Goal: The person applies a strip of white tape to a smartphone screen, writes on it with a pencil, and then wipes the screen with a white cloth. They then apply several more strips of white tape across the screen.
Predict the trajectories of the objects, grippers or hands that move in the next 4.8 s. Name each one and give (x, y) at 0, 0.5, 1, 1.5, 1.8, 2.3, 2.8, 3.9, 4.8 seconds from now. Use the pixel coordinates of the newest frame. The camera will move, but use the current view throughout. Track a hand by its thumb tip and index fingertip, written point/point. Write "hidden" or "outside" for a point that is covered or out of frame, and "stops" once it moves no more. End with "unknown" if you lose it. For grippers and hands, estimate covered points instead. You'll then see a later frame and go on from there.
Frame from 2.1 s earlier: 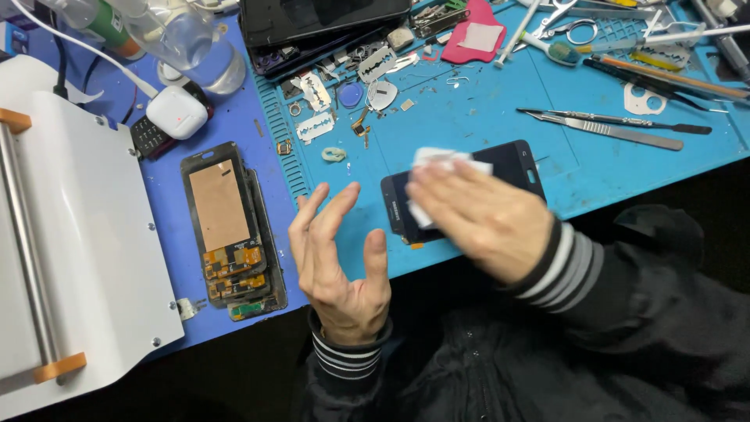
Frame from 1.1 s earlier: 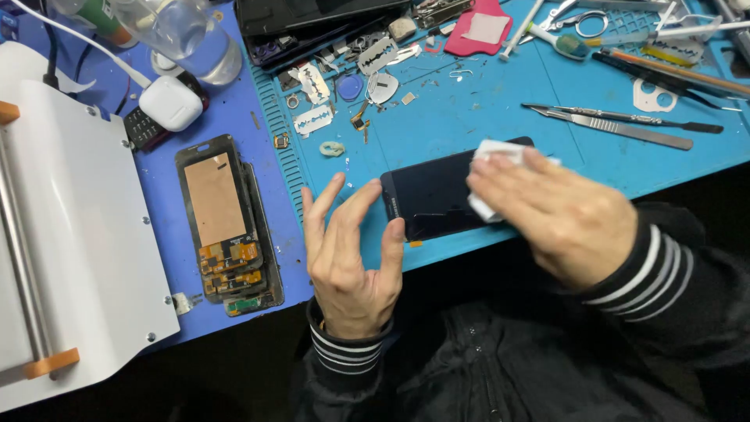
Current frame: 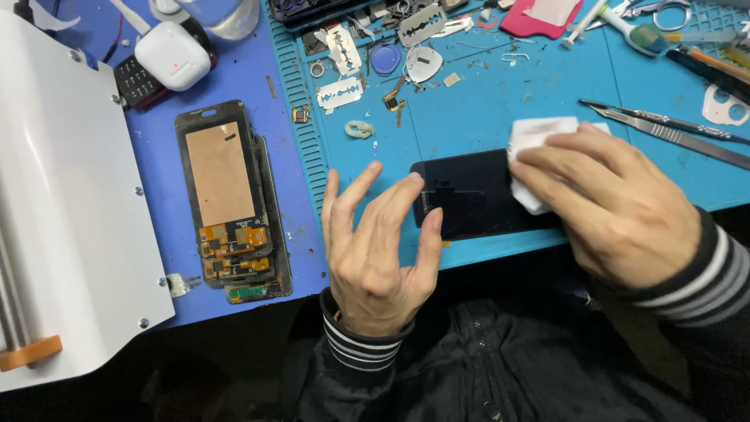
white cloth: (545, 158) (563, 164) (490, 213) (519, 176) (525, 238) (584, 166) (446, 208) (459, 183) (449, 207)
left hand: (434, 208)/(420, 185) (426, 210)/(420, 190) (413, 216)/(419, 198) (414, 216)/(421, 198) (427, 218)/(426, 197) (430, 212)/(430, 209) (404, 245)/(388, 202) (401, 279)/(361, 209) (406, 258)/(364, 209)
right hand: (562, 198)/(517, 163) (575, 208)/(529, 180) (519, 232)/(475, 207) (531, 245)/(486, 211) (562, 254)/(528, 218) (582, 231)/(544, 192) (476, 237)/(433, 204) (486, 227)/(441, 189) (471, 240)/(425, 203)

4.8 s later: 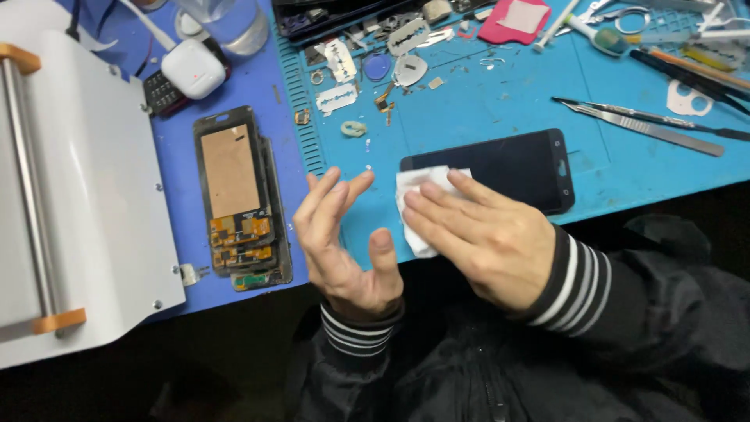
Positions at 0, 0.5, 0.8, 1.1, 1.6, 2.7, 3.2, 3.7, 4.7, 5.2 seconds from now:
white cloth: (429, 206) (554, 207) (568, 185) (547, 245) hidden outside stops
roll of white masking tape: hidden hidden hidden hidden hidden hidden outside (453, 184) (445, 216) (566, 207)
left hand: (379, 233)/(344, 194) (394, 212)/(365, 188) (395, 213)/(368, 189) (401, 212)/(376, 189) (405, 208)/(383, 186) (383, 159)/(381, 174) (410, 230)/(413, 216) (400, 290)/(346, 221) (391, 257)/(404, 243) (384, 220)/(387, 228)
right hand: (446, 232)/(405, 200) (580, 233)/(534, 196) (588, 219)/(540, 179) (595, 270)/(542, 239) unknown

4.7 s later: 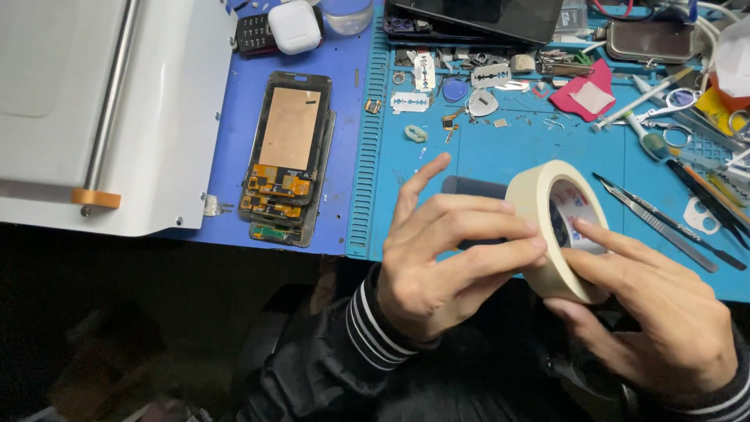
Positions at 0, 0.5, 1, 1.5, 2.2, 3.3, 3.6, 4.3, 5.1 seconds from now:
roll of white masking tape: (559, 232) (647, 260) (690, 286) (673, 257) (665, 257) (661, 253) (661, 252) (706, 223) (723, 202)
strip of white tape: hidden (532, 242) (539, 251) (523, 231) (520, 236) (519, 230) (518, 231) (535, 206) (549, 192)
left hand: (522, 252)/(541, 243) (493, 217)/(493, 226) (455, 197)/(453, 208) (448, 195)/(448, 206) (454, 198)/(450, 209) (454, 194)/(450, 207) (455, 196)/(450, 207) (466, 177)/(469, 193) (515, 202)/(533, 173)
right hand: (558, 305)/(560, 256) (583, 279)/(605, 212) (620, 275)/(646, 303) (646, 279)/(592, 239) (625, 326)/(582, 246) (615, 320)/(583, 235) (629, 272)/(579, 238) (621, 241)/(585, 215) (593, 211)/(598, 206)

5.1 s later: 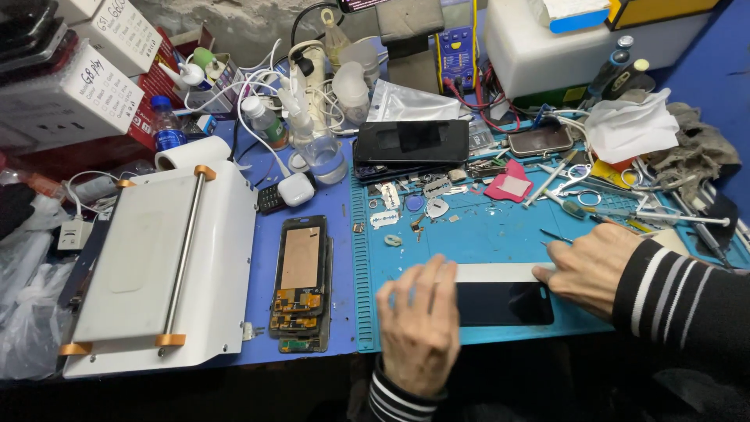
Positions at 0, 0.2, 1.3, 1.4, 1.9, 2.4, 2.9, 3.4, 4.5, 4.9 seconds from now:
roll of white masking tape: (650, 249) (655, 250) (655, 250) (658, 249) (675, 240) (675, 239) (675, 238) (686, 247) (675, 363) (699, 353)
left hand: (452, 289)/(454, 262) (556, 344)/(514, 271) (609, 355)/(537, 267) (607, 354)/(538, 268) (621, 355)/(552, 265) (608, 352)/(551, 261) (526, 269)/(536, 258) (549, 255)/(544, 257) (520, 252)/(547, 214) (583, 332)/(531, 268)
right hand: (549, 281)/(555, 275) (556, 280)/(557, 274) (559, 284)/(568, 283) (565, 285)/(564, 279) (568, 267)/(596, 276) (560, 257)/(599, 256) (569, 259)/(603, 262) (573, 246)/(601, 264) (608, 389)/(585, 346) (642, 377)/(616, 333)

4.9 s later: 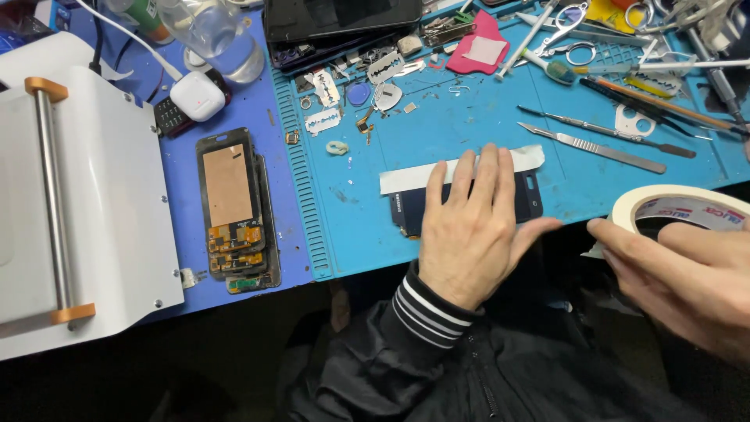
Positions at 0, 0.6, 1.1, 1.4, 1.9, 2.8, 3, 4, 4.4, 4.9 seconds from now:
roll of white masking tape: (689, 229) (705, 219) (615, 227) (571, 215) (606, 198) (620, 193) (619, 195) (610, 196) stops
strip of white tape: (462, 170) (453, 179) (446, 181) stops
left hand: (559, 221)/(502, 153) (597, 276)/(522, 146) (535, 261)/(529, 250) (498, 250)/(491, 257) (392, 220)/(389, 234) (383, 221)/(376, 236) stops
right hand: (619, 260)/(597, 216) (689, 263)/(635, 220) (561, 256)/(535, 214) (522, 257)/(499, 209) (616, 238)/(536, 209) (588, 217)/(569, 206) (603, 219)/(539, 209) (594, 216)/(529, 206) (591, 222)/(531, 205) (595, 217)/(531, 203)

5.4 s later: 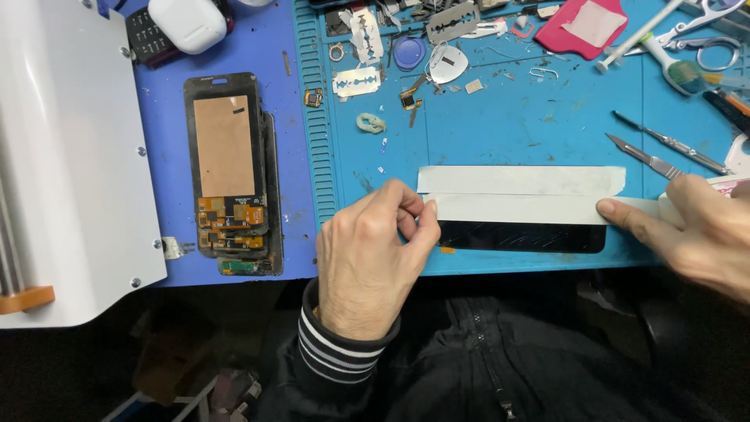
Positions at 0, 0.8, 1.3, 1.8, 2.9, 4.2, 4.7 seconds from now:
roll of white masking tape: (712, 205) (727, 187) (735, 192) (746, 192) hidden outside outside
strip of white tape: (518, 209) (527, 199) (530, 189) (541, 188) (531, 189) (497, 168) (496, 188)
left hand: (425, 207)/(411, 222) (506, 287)/(478, 214) (624, 310)/(575, 185) (551, 289)/(472, 168) (622, 306)/(648, 186) (638, 169)/(644, 181) (610, 162)/(718, 83)
right hand: (681, 217)/(594, 191) (677, 227)/(603, 172) (665, 223)/(612, 174) (671, 229)/(618, 171) (666, 167)/(718, 211) (723, 170)/(709, 190) (664, 344)/(673, 318)

